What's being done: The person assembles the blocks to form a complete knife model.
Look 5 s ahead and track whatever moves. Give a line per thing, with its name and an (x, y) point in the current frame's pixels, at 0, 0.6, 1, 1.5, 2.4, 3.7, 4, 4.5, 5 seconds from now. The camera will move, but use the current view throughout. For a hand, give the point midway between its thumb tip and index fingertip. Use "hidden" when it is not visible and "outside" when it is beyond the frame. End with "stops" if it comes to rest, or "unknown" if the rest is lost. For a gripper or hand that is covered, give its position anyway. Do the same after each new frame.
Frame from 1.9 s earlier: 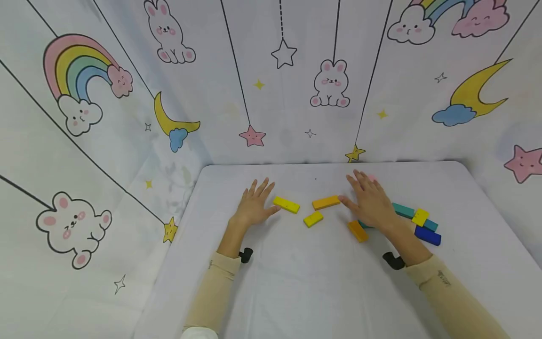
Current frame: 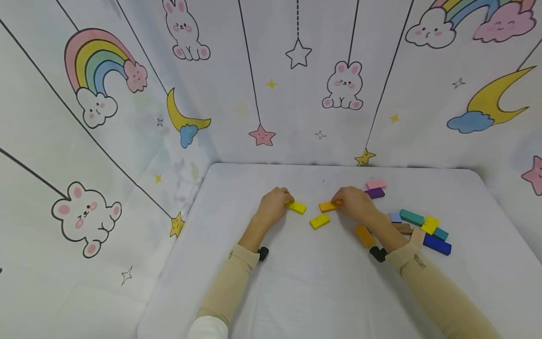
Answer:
long orange block: (331, 205) (329, 203) (325, 203) (319, 202) (314, 202) (315, 200) stops
right hand: (336, 205) (336, 203) (331, 202) (324, 202) (320, 201) (321, 200) (321, 201) (319, 201) (319, 216)

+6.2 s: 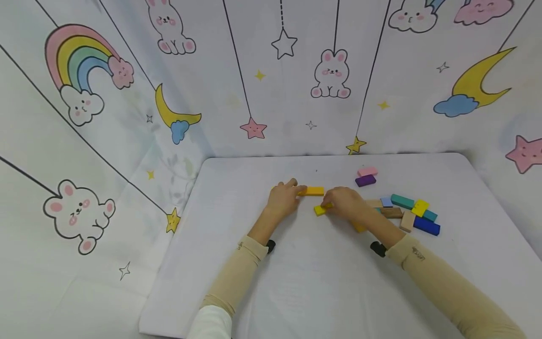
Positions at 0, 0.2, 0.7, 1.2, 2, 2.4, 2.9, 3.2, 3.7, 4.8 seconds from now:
short yellow block: (323, 208) (327, 207) (334, 200) (336, 196) (335, 193) stops
right hand: (326, 210) (331, 208) (339, 202) (341, 197) (340, 194) (339, 193) (337, 192) (335, 192) (335, 192) (348, 199)

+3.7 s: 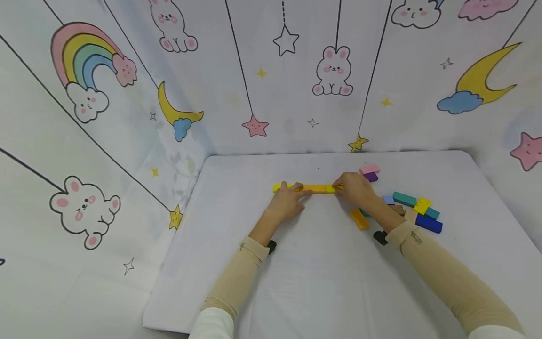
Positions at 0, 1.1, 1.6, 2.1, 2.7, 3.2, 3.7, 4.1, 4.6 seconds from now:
short orange block: (359, 219) (359, 219) (359, 219) (358, 220) (357, 219) (355, 215) (354, 208) (353, 201) (353, 196)
right hand: (337, 189) (349, 196) (354, 207) (355, 215) (354, 217) (355, 215) (353, 207) (353, 202) (355, 198)

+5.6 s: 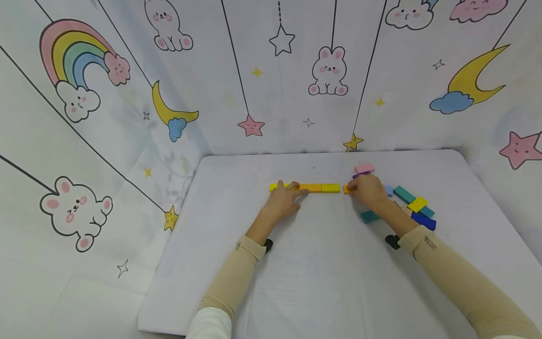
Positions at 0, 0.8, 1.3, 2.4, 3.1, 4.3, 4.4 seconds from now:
right hand: (352, 190) (349, 188) (348, 188) (347, 188) (348, 189) (364, 183) (366, 182)

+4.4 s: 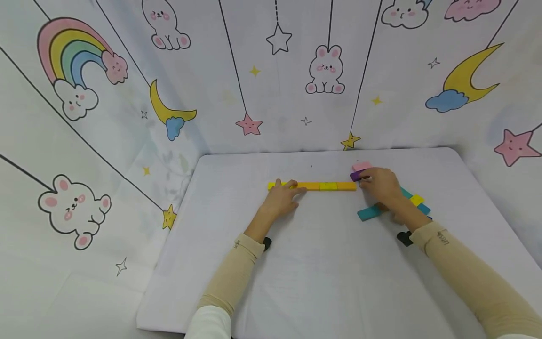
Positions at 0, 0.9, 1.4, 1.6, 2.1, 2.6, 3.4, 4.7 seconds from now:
right hand: (363, 180) (370, 185) (367, 186) (366, 186) (365, 186) (363, 186) (363, 187) (368, 198)

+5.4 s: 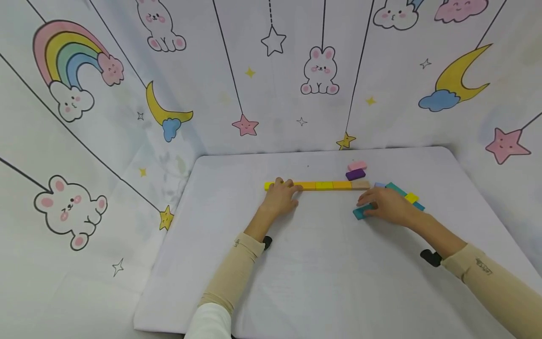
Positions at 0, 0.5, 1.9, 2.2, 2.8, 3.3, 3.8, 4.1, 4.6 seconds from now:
teal block: (365, 211) (365, 210) (340, 203) (335, 201) (327, 198) (322, 197) (317, 196) (315, 195) (313, 193)
right hand: (364, 211) (365, 214) (343, 206) (339, 204) (330, 200) (325, 199) (320, 198) (318, 197) (316, 195)

